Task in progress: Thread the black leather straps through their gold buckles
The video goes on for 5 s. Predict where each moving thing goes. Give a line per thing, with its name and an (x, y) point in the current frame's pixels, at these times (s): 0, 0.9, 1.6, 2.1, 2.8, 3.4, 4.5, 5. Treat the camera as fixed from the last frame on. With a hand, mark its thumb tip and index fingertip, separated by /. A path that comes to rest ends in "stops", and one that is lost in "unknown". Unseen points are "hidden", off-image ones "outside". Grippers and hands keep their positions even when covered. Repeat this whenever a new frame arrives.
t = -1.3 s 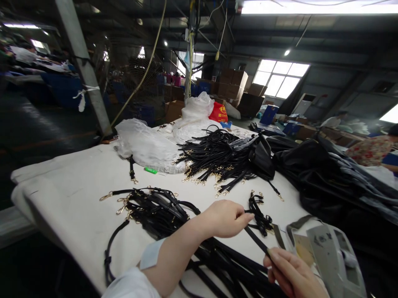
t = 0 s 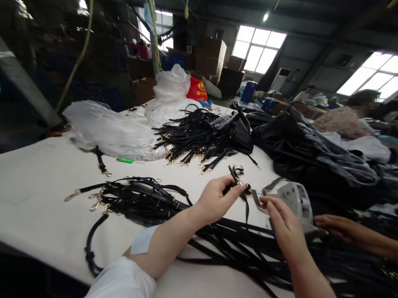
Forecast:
long black leather strap: (274, 212) (292, 213) (286, 214) (287, 214) (286, 216) (291, 218) (292, 219) (273, 216)
short black strap with gold buckle: (239, 186) (248, 214) (246, 209) (249, 211) (248, 210) (251, 212) (251, 210) (254, 211)
left hand: (247, 188)/(246, 193) (254, 220)/(256, 219) (247, 214)/(256, 207) (246, 217)/(259, 208) (250, 212)/(254, 205) (249, 214)/(255, 208) (257, 218)/(256, 208) (265, 222)/(264, 212)
right hand: (271, 204)/(262, 201) (281, 208)/(273, 207) (284, 207)/(271, 206) (288, 208)/(274, 207) (275, 211)/(271, 207) (267, 216)/(265, 210) (285, 213)/(285, 204) (277, 212)/(273, 219)

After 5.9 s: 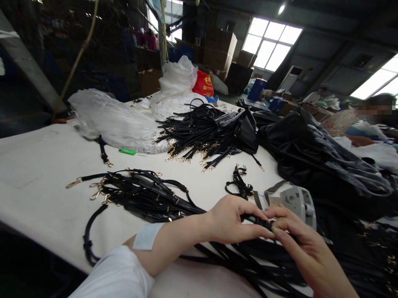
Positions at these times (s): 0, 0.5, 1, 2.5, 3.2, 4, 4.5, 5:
long black leather strap: (271, 225) (275, 222) (277, 228) (266, 237) (266, 230) (262, 232) (267, 237) (279, 236)
short black strap with gold buckle: (255, 219) (257, 213) (258, 215) (248, 225) (250, 217) (248, 227) (252, 231) (253, 219)
left hand: (274, 238)/(270, 225) (277, 232)/(270, 218) (266, 215)/(265, 225) (264, 247)/(260, 234) (262, 235)/(263, 223) (266, 245)/(265, 230) (270, 253)/(270, 237) (269, 236)/(267, 224)
right hand: (273, 227)/(268, 235) (278, 225)/(273, 232) (264, 227)/(268, 212) (266, 233)/(258, 219) (267, 230)/(267, 250) (260, 229)/(264, 252) (262, 236)/(265, 256) (268, 242)/(267, 253)

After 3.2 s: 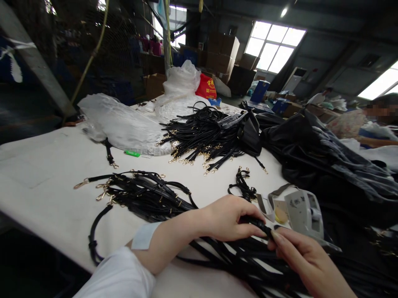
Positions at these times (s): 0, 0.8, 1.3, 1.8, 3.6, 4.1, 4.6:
long black leather strap: (271, 234) (266, 237) (271, 242) (284, 241) (272, 217) (273, 247) (310, 258)
short black strap with gold buckle: (254, 221) (252, 231) (256, 235) (257, 222) (276, 252) (246, 233) (219, 216)
left hand: (266, 240)/(267, 228) (270, 250)/(269, 234) (275, 259)/(274, 242) (273, 241)/(272, 228) (272, 253)/(263, 259) unknown
right hand: (272, 234)/(271, 255) (264, 233)/(268, 257) (266, 240)/(269, 262) (272, 247)/(271, 258) (270, 230)/(264, 236) (369, 294)/outside outside

